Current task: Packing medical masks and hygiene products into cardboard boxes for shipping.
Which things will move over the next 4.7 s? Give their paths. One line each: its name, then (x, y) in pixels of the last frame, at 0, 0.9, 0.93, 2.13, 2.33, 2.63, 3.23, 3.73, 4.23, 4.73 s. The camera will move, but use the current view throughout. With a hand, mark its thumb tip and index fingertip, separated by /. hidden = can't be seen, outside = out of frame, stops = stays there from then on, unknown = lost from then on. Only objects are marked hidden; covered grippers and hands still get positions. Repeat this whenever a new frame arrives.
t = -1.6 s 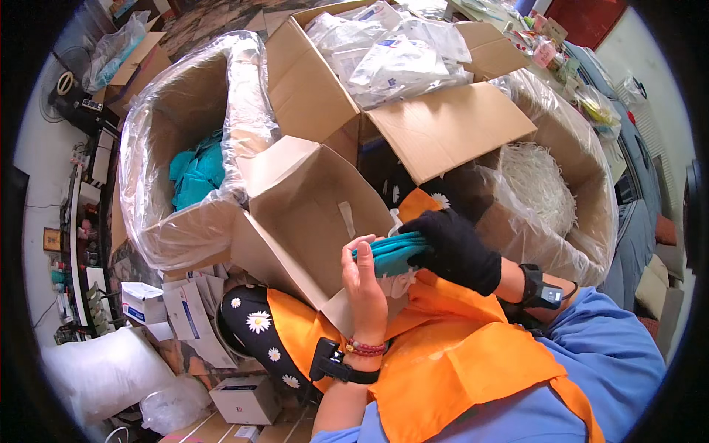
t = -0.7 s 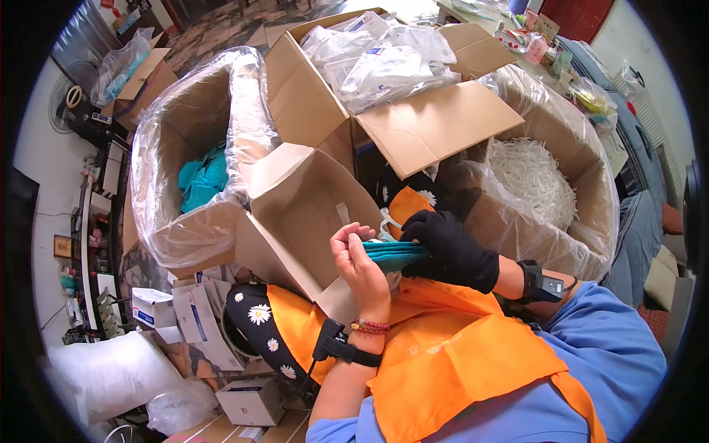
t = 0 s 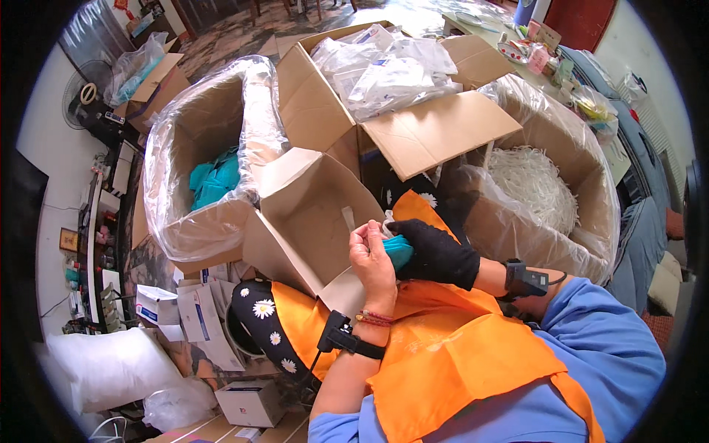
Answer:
stack of teal face masks with white straps: (395, 253) (395, 219) (394, 221) (420, 205) (412, 225) (408, 227) (421, 221) (459, 194) (438, 184) (459, 337)
left hand: (371, 224)/(377, 227) (310, 263)/(280, 228) (343, 269)/(300, 219) (369, 265)/(352, 238) (401, 242)/(382, 220) (385, 231)/(384, 234) (366, 290)/(338, 248) (359, 290)/(366, 298) (388, 299)/(397, 297) (383, 290)/(389, 291)
right hand: (399, 265)/(394, 236) (401, 223)/(398, 203) (401, 226)/(398, 206) (422, 184)/(403, 192) (403, 212)/(396, 220) (402, 217)/(394, 219) (417, 215)/(422, 203) (454, 180)/(453, 175) (437, 172)/(439, 168) (463, 309)/(427, 281)

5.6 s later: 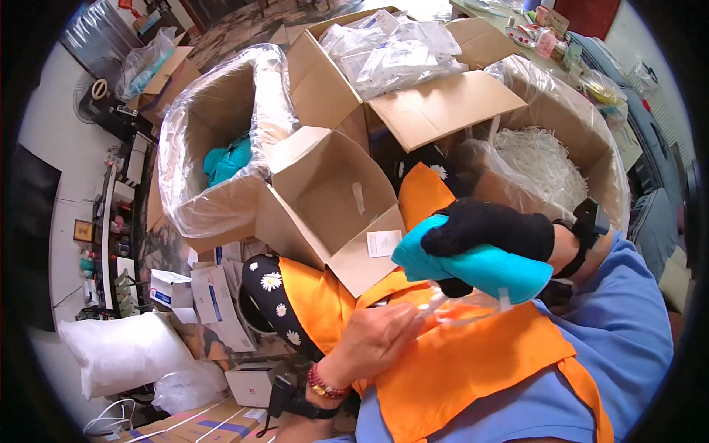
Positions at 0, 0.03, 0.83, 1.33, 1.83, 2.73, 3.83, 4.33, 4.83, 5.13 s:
stack of teal face masks with white straps: (471, 262) (474, 262) (446, 239) (462, 221) (487, 131) (436, 225) (428, 219) (426, 220) (425, 220) (420, 225)
left hand: (417, 318)/(411, 319) (415, 319)/(409, 322) (417, 267)/(435, 261) (409, 302)/(407, 307) (329, 344)/(332, 359) (388, 240)/(421, 236) (389, 243)/(397, 250) (403, 250)/(406, 248) (389, 246)/(386, 237) (391, 245)/(385, 236)
right hand: (423, 232)/(411, 255) (424, 233)/(413, 256) (420, 215)/(401, 228) (429, 194)/(414, 213) (459, 115)/(448, 137) (428, 192)/(393, 203) (416, 183)/(393, 191) (415, 179)/(395, 195) (418, 181)/(399, 191) (416, 186)/(400, 198)

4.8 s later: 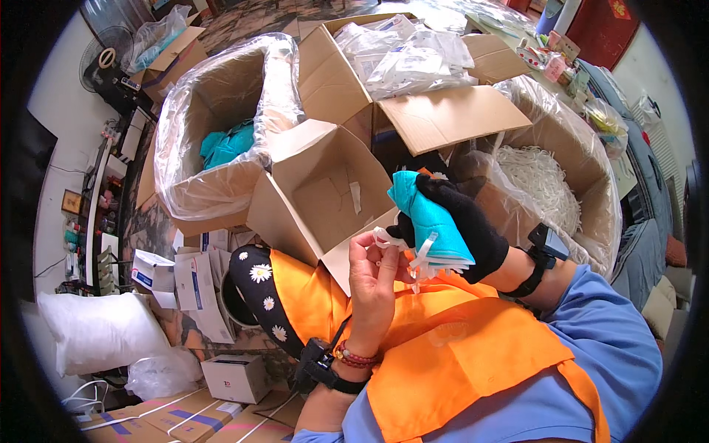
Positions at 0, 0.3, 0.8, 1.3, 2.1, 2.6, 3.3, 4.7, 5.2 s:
stack of teal face masks with white straps: (431, 223) (425, 227) (422, 231) (449, 201) (459, 152) (470, 151) (441, 207) (462, 175) (473, 173)
left hand: (393, 246)/(389, 237) (394, 245)/(388, 235) (391, 244)/(396, 243) (396, 275)/(401, 288) (337, 322)/(338, 338) (290, 297)/(297, 308) (425, 245)/(408, 225) (390, 228)/(405, 232) (391, 234)/(405, 232)
right hand: (429, 183)/(407, 192) (425, 188)/(406, 199) (420, 190)/(398, 193) (432, 172)/(413, 179) (432, 137)/(416, 123) (474, 108)/(436, 110) (446, 163)/(405, 165) (447, 129)/(420, 135) (445, 159)/(425, 133)

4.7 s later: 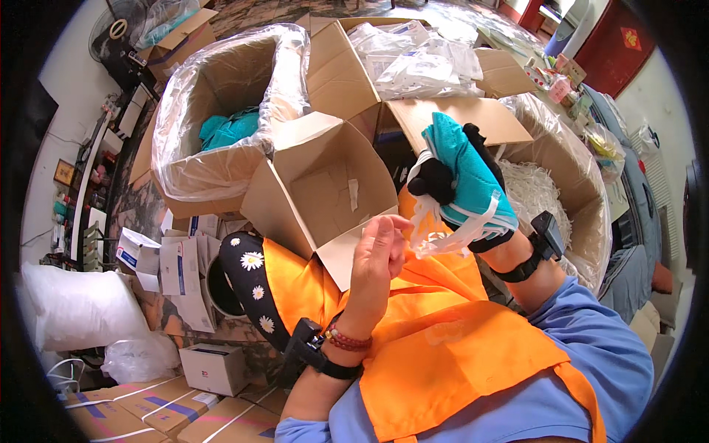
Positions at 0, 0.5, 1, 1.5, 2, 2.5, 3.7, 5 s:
stack of teal face masks with white straps: (470, 177) (482, 175) (465, 187) (481, 163) (481, 149) (408, 167) (469, 135) (478, 131)
left hand: (394, 222)/(407, 229) (395, 228)/(408, 228) (410, 235)/(426, 230) (367, 278)/(369, 286) (206, 281)/(212, 276) (389, 277)/(373, 201) (427, 279)/(435, 264) (404, 261)/(417, 257)
right hand: (459, 131)/(432, 134) (457, 159)/(438, 132) (459, 147)/(419, 148) (459, 137)/(442, 134) (483, 110)/(458, 103) (397, 141)/(386, 124) (479, 93)/(439, 88) (486, 100)/(460, 101)

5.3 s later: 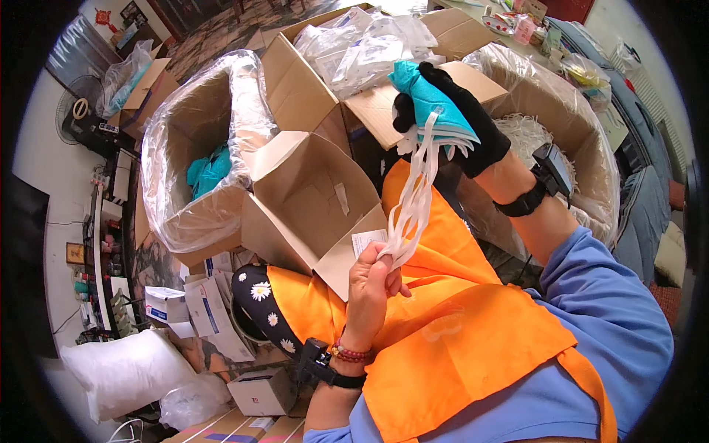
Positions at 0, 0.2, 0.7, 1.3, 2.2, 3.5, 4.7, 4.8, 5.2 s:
stack of teal face masks with white straps: (434, 106) (436, 98) (457, 181) (436, 297) (484, 312) (490, 133) (398, 228) (402, 222) (410, 223)
left hand: (386, 250)/(402, 252) (400, 256)/(412, 259) (347, 266)/(366, 284) (358, 248)/(361, 271) (408, 358)/(395, 363) (317, 348)/(325, 363) (380, 257)/(390, 268) (380, 261)/(391, 273) (380, 290)/(390, 306)
right hand: (435, 69)/(408, 82) (441, 65)/(415, 77) (425, 132)/(407, 101) (427, 297)/(407, 290) (431, 313)/(424, 305) (479, 93)/(446, 96) (375, 198)/(348, 208) (380, 182)/(350, 193) (383, 193)/(361, 202)

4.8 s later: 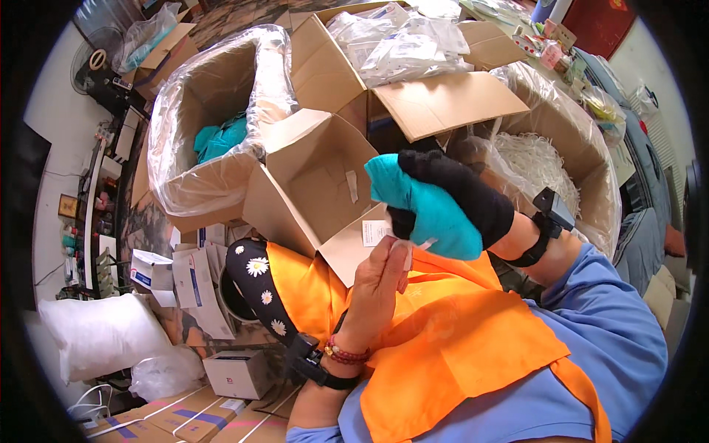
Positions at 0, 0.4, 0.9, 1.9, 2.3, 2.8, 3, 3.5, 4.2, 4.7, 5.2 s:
stack of teal face masks with white straps: (427, 210) (433, 213) (428, 221) (478, 195) (469, 163) (433, 167) (415, 161) (410, 188) (399, 277) (403, 276) (383, 283)
left hand: (396, 248)/(405, 262) (392, 278)/(398, 296) (383, 251)/(410, 259) (373, 311)/(371, 333) (226, 310)/(236, 301) (202, 295)/(211, 292) (204, 283)/(209, 281) (391, 216)/(401, 210) (387, 271)/(383, 239) (387, 255)/(384, 244) (361, 244)/(359, 251)
right hand: (416, 165)/(381, 173) (414, 178)/(388, 184) (409, 183)/(391, 202) (463, 150)/(437, 167) (474, 124)/(453, 127) (446, 138)/(425, 129) (418, 132)/(414, 138) (417, 153)/(405, 167) (418, 247)/(401, 237) (414, 253)/(388, 231) (426, 296)/(427, 289)

